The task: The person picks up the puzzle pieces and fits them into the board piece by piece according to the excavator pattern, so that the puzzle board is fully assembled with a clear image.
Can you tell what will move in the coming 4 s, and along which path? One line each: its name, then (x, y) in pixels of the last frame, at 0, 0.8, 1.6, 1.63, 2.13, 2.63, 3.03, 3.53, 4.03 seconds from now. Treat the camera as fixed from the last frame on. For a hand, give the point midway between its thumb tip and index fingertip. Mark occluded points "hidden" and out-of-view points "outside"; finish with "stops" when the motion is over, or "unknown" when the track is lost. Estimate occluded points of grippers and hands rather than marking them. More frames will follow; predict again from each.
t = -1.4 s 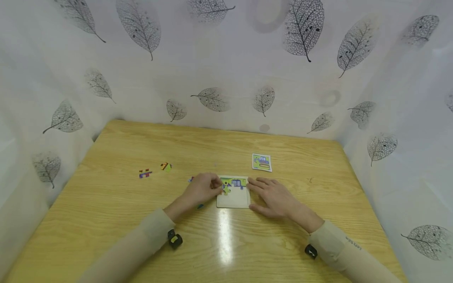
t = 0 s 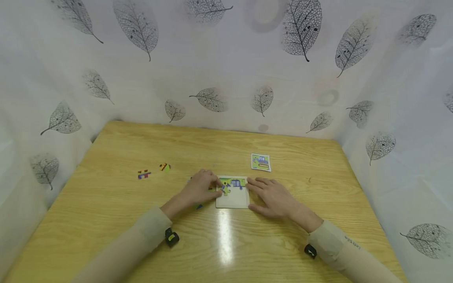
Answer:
green puzzle piece with red stripes: (165, 167) (165, 167) (165, 167) (165, 167) (165, 167) (165, 167) (165, 167) (166, 168) (168, 177)
left hand: (221, 192) (222, 192) (216, 190) (214, 189) (189, 182) (165, 173) (161, 167) (164, 170) (166, 178)

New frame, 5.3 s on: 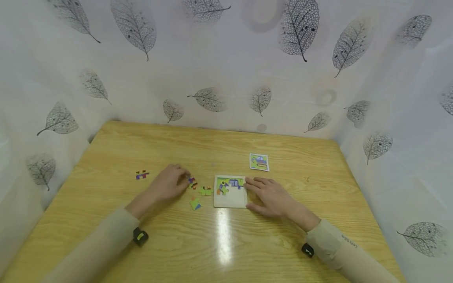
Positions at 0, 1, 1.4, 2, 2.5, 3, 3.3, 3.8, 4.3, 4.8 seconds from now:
purple puzzle piece with brown tabs: (193, 182) (193, 182) (193, 182) (208, 182) (226, 189) (228, 191) (230, 191) stops
left hand: (189, 181) (194, 184) (194, 183) (206, 179) (224, 185) (228, 188) (230, 189) stops

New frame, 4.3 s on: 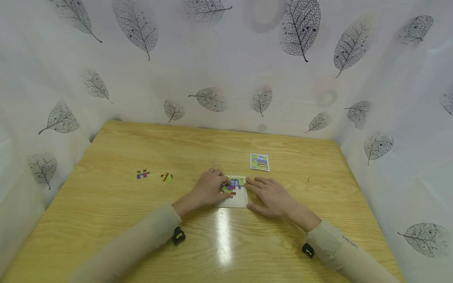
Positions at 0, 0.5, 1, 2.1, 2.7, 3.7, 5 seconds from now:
left hand: (231, 192) (230, 191) (232, 192) (207, 171) (168, 174) (139, 174) (145, 176)

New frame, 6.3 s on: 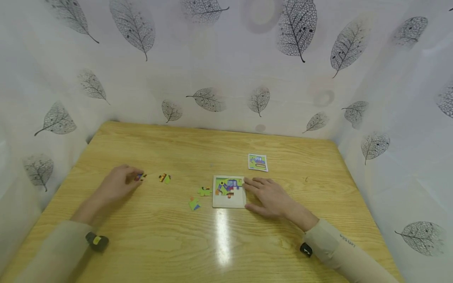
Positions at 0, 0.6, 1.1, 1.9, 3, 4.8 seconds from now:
purple and red puzzle piece: (141, 176) (139, 177) (141, 176) (141, 176) (198, 179) (237, 190)
left hand: (142, 178) (139, 181) (137, 179) (138, 178) (194, 180) (234, 191)

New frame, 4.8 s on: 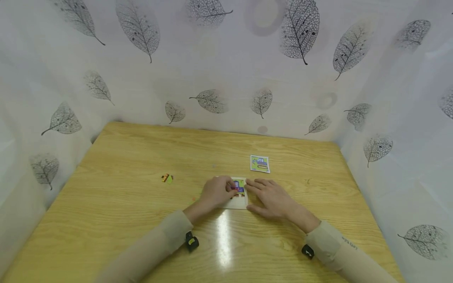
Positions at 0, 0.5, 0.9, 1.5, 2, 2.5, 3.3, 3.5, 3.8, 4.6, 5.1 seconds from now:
left hand: (236, 191) (238, 194) (238, 194) (238, 194) (225, 188) (197, 184) (194, 206) (195, 207) (193, 206) (190, 207) (190, 206)

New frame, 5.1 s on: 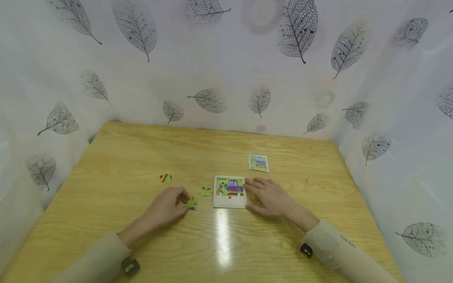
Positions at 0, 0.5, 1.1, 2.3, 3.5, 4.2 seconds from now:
green puzzle piece with blue corner: (192, 204) (203, 203) (219, 198) stops
left hand: (188, 205) (198, 203) (215, 198) (219, 200) (206, 193) (204, 192)

